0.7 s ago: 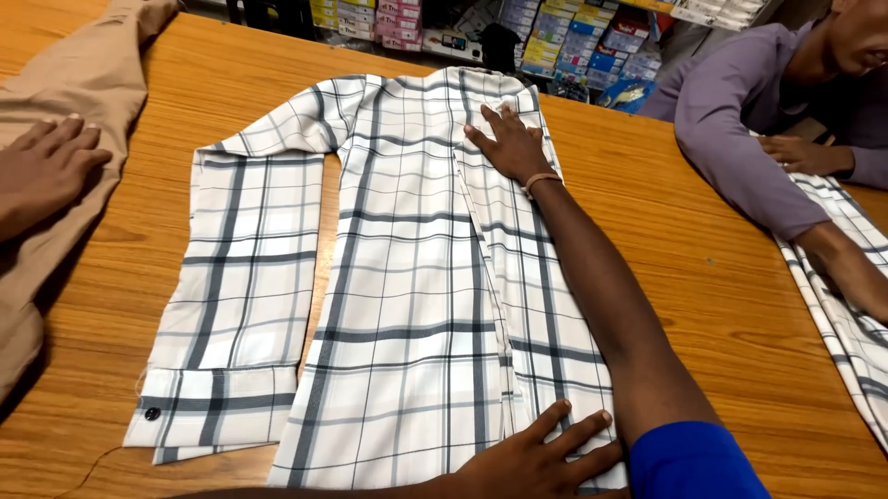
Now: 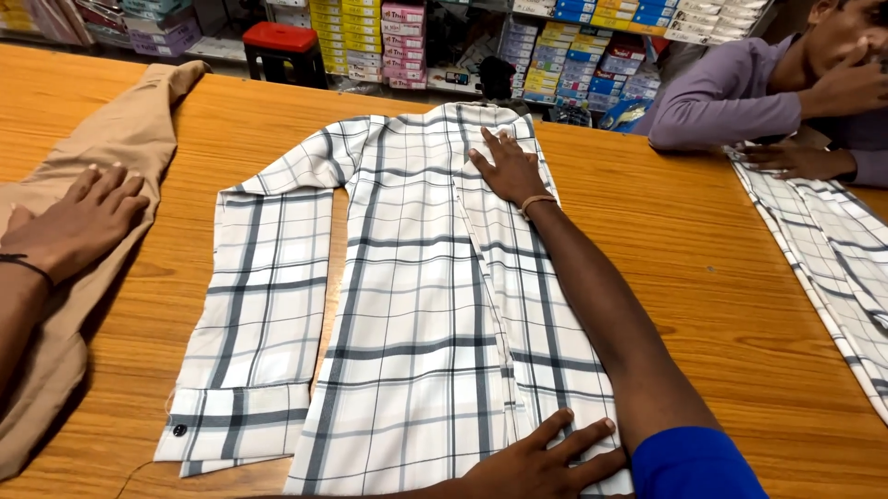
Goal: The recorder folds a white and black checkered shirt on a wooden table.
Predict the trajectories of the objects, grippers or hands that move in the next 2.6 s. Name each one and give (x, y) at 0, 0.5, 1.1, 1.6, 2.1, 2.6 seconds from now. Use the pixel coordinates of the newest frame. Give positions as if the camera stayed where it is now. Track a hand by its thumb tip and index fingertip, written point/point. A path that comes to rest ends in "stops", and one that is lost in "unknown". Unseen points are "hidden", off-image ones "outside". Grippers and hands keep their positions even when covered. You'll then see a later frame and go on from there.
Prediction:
left hand: outside/(630, 485) outside/(629, 481) outside stops

